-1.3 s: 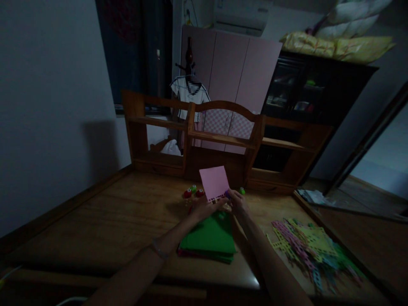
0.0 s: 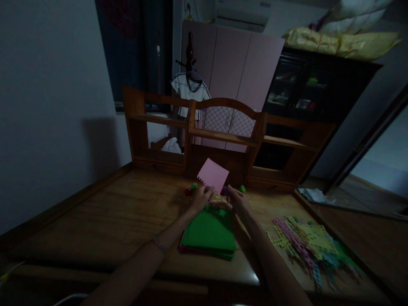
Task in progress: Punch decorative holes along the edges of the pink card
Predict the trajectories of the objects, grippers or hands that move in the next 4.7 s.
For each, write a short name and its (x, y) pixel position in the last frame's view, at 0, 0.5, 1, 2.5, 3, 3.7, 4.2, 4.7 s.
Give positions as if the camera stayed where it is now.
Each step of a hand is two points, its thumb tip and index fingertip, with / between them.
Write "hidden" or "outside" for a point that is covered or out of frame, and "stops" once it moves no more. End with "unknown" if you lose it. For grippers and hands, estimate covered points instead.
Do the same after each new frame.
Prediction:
pink card: (213, 175) (214, 174) (214, 174) (218, 176) (215, 181) (207, 176) (202, 177) (202, 173)
left hand: (214, 187)/(213, 192) (214, 187)/(213, 193) (214, 187)/(214, 192) (217, 190)/(217, 192) (219, 191)/(219, 199) (213, 185)/(211, 195) stops
right hand: (230, 187)/(226, 192) (227, 190)/(224, 193) (226, 190)/(223, 194) (223, 194)/(220, 195) (223, 196)/(220, 197) (228, 187)/(223, 196) (232, 186)/(226, 192) (237, 185)/(228, 192)

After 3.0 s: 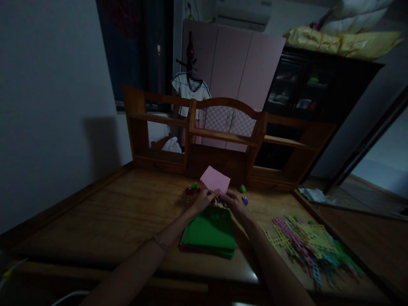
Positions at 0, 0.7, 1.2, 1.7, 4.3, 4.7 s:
pink card: (215, 180) (207, 175) (202, 176) (202, 173) hidden (214, 183)
purple craft punch: (222, 197) (224, 194) (228, 192) (233, 191) (226, 196) (225, 199)
left hand: (219, 191)/(219, 199) (213, 184)/(212, 194) (208, 184)/(209, 192) (213, 186)/(211, 191) unknown
right hand: (223, 195)/(220, 196) (228, 187)/(223, 195) (232, 185)/(227, 191) (237, 184)/(228, 192) (230, 193)/(227, 194) (229, 193)/(227, 195)

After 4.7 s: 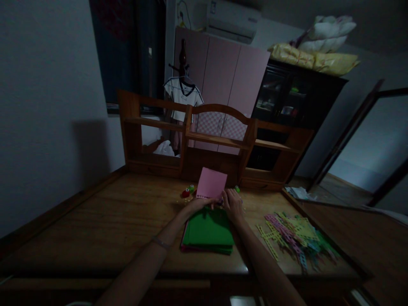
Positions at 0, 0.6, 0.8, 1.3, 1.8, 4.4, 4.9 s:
pink card: (212, 184) (214, 183) (213, 185) (214, 185) (216, 183) (168, 172) (194, 173)
purple craft punch: (222, 199) hidden hidden hidden (232, 198) hidden hidden
left hand: (219, 199)/(214, 208) (219, 201)/(214, 207) (219, 202)/(213, 205) (219, 201)/(214, 203) (218, 200)/(213, 202) (181, 177)/(186, 180) (202, 182)/(200, 186)

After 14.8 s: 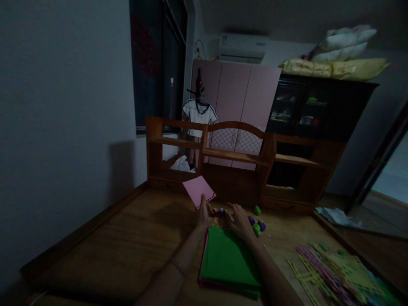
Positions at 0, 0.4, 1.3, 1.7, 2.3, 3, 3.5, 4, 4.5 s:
pink card: (199, 191) (212, 190) (212, 192) (212, 192) (214, 195) (214, 195) (216, 195) (219, 194) (225, 196)
purple craft punch: (222, 213) (223, 212) (234, 205) (239, 202) (236, 204) (234, 208) (233, 209) (231, 212) (230, 212)
left hand: (203, 193)/(209, 207) (213, 197)/(218, 213) unknown
right hand: (230, 212)/(227, 202) (225, 217)/(221, 206) (226, 214)/(223, 209) (239, 205)/(238, 198) (234, 206)/(233, 201) (234, 208)/(232, 207) (232, 210)/(231, 207) (233, 209)/(230, 210) (232, 210)/(229, 211)

